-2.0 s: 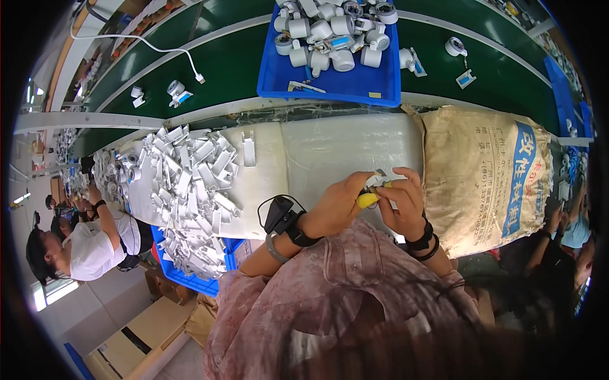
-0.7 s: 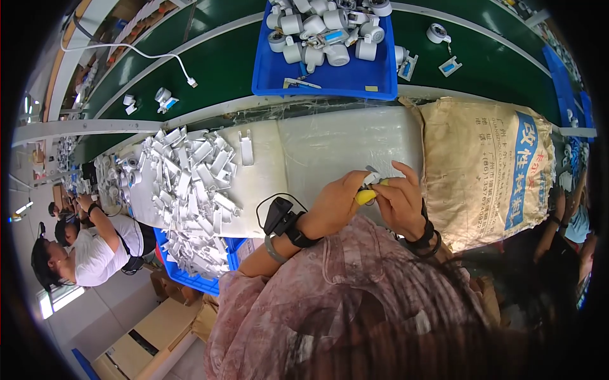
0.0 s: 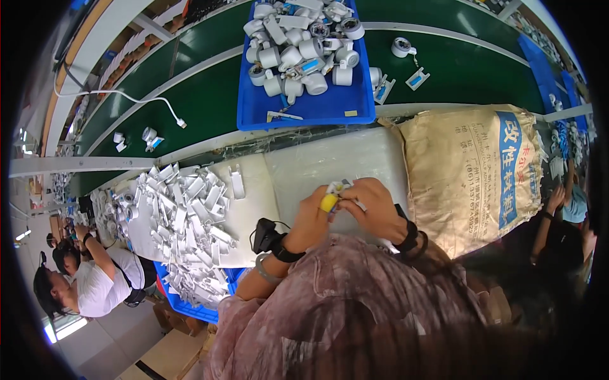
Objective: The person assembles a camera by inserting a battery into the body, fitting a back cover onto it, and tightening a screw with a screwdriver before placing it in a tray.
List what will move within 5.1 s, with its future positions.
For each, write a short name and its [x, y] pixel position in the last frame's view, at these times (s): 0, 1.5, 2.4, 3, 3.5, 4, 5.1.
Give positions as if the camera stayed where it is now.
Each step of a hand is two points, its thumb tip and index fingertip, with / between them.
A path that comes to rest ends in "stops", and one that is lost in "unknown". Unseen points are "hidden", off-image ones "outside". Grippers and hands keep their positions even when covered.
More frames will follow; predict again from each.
white round-headed device with battery handle: [338, 191] [168, 120] stops
white round-headed device with battery handle: [380, 85] [351, 196] [336, 218] [338, 210] [340, 218] [341, 220] [241, 151]
left hand: [330, 198]/[336, 189] [356, 207]/[355, 181] [345, 208]/[349, 189] [342, 207]/[349, 188] [347, 214]/[352, 197] [351, 216]/[356, 193] [233, 145]/[256, 145]
right hand: [351, 198]/[351, 192] [381, 185]/[368, 172] [365, 228]/[368, 224] [362, 203]/[362, 198] [357, 209]/[359, 205] [360, 209]/[362, 205] [382, 155]/[382, 150]

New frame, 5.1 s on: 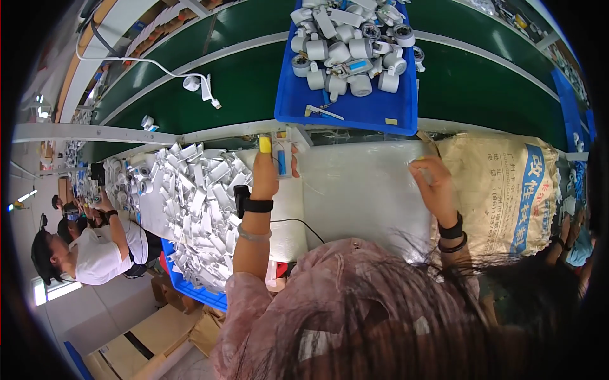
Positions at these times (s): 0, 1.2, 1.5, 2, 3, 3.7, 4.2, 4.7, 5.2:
white round-headed device with battery handle: [285, 149] [213, 112] stops
white round-headed device with battery handle: [420, 60] [427, 102] [437, 110] [366, 225] [370, 219] [376, 214] [384, 218] [388, 220] [388, 222]
left hand: [267, 137]/[291, 140] [303, 169]/[308, 158] [334, 169]/[340, 161] [377, 203]/[382, 211] [361, 217]/[365, 197] [369, 214]/[374, 202] [371, 223]/[380, 207] stops
right hand: [417, 171]/[418, 166] [429, 101]/[431, 96] [442, 104]/[442, 96] [383, 216]/[383, 208] [380, 234]/[381, 234] [386, 218]/[389, 214] stops

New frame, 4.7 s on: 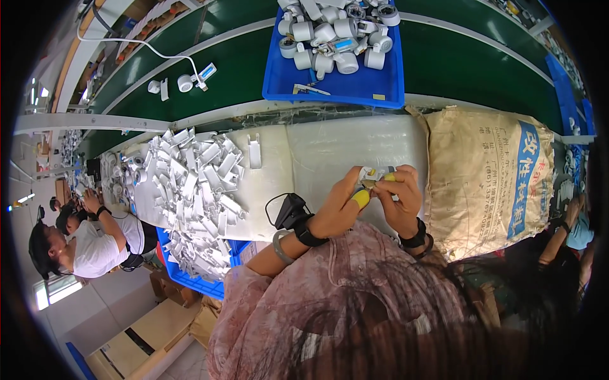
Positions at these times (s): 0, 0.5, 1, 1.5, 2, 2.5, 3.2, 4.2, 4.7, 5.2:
white round-headed device with battery handle: [372, 178] [371, 178] [387, 181] [393, 184] [391, 184] [322, 159] [201, 76] stops
white round-headed device with battery handle: [315, 85] [315, 85] [315, 85] [315, 85] [315, 85] [315, 85] [317, 88] [351, 183] [347, 173] [352, 169]
left hand: [361, 193]/[372, 179] [363, 192]/[372, 176] [373, 198]/[376, 175] [377, 202]/[379, 177] [371, 203]/[378, 182] [316, 169]/[323, 159] [238, 112]/[230, 102] [348, 195]/[361, 183] [332, 184]/[339, 163] [344, 168]/[352, 159]
right hand: [376, 188]/[379, 183] [377, 189]/[380, 185] [380, 194]/[383, 189] [384, 197]/[385, 195] [384, 200]/[383, 197] [353, 175]/[353, 166] [324, 90]/[327, 90] [364, 183]/[352, 176] [368, 197]/[361, 196] [369, 176]/[372, 171]

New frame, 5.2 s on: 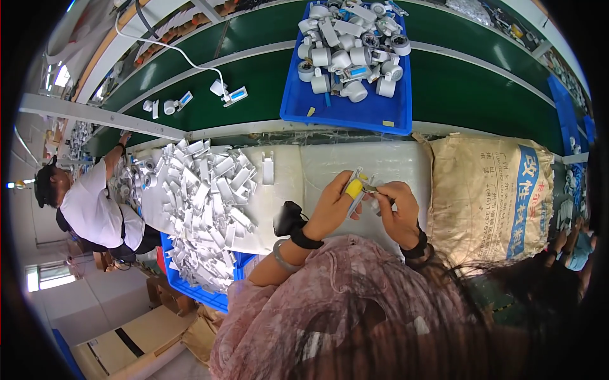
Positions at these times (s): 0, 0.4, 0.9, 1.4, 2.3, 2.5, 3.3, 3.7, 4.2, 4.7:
white round-headed device with battery handle: [362, 189] [364, 187] [370, 192] [373, 192] [373, 195] [373, 195] [371, 195] [371, 193] [371, 202] [370, 209]
left hand: [354, 189]/[362, 181] [355, 201]/[366, 184] [361, 205]/[373, 190] [364, 208]/[375, 193] [367, 212]/[373, 194] [366, 211]/[373, 195] [365, 201]/[369, 196] [348, 200]/[347, 192] [348, 206]/[351, 199] [348, 215]/[349, 205]
right hand: [377, 196]/[380, 192] [377, 200]/[380, 195] [378, 204]/[381, 199] [380, 202]/[381, 199] [379, 206]/[380, 202] [380, 206]/[380, 202] [382, 198]/[386, 179] [377, 202]/[394, 171] [374, 214]/[394, 179] [378, 221]/[395, 187]

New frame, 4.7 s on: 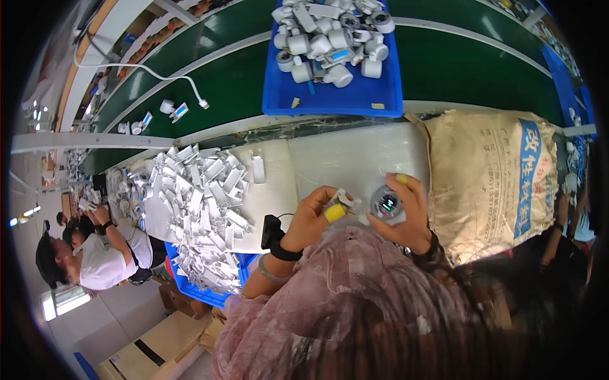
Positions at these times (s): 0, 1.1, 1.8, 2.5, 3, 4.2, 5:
white round-headed device with battery handle: [365, 204] [413, 131] [306, 159] [238, 131] [239, 138] [328, 249] [340, 236]
left hand: [344, 209]/[345, 199] [388, 138]/[390, 134] [290, 158]/[293, 156] [233, 141]/[230, 138] [227, 147]/[233, 144] [300, 257]/[308, 231] [315, 235]/[318, 219]
right hand: [377, 214]/[391, 178] [420, 144]/[435, 115] [315, 166]/[318, 132] [241, 129]/[236, 104] [244, 140]/[240, 112] [358, 259]/[375, 239] [334, 257]/[363, 217]

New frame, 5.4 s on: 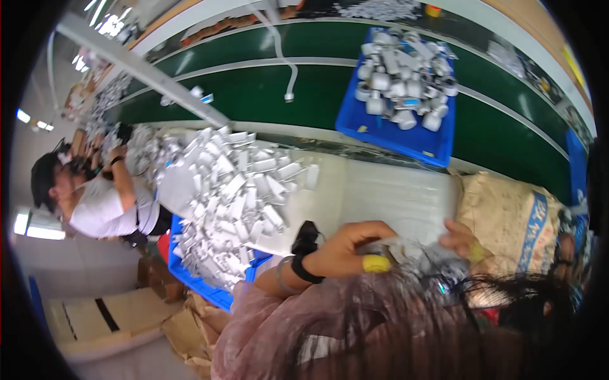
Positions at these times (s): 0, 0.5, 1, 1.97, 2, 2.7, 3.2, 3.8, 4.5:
white round-headed device with battery handle: [423, 264] [432, 252] [382, 208] [364, 206] [364, 203] [340, 192] [343, 192] [345, 196] [340, 185]
left hand: [386, 267]/[398, 247] [399, 261]/[415, 221] [362, 173]/[395, 179] [352, 172]/[369, 178] [352, 171]/[368, 176] [325, 171]/[338, 170] [331, 174]/[343, 174] [331, 177]/[344, 177] [317, 168]/[334, 163]
right hand: [425, 279]/[457, 248] [426, 275]/[456, 229] [419, 211]/[440, 168] [482, 127]/[485, 108] [488, 112]/[491, 92] outside outside outside outside

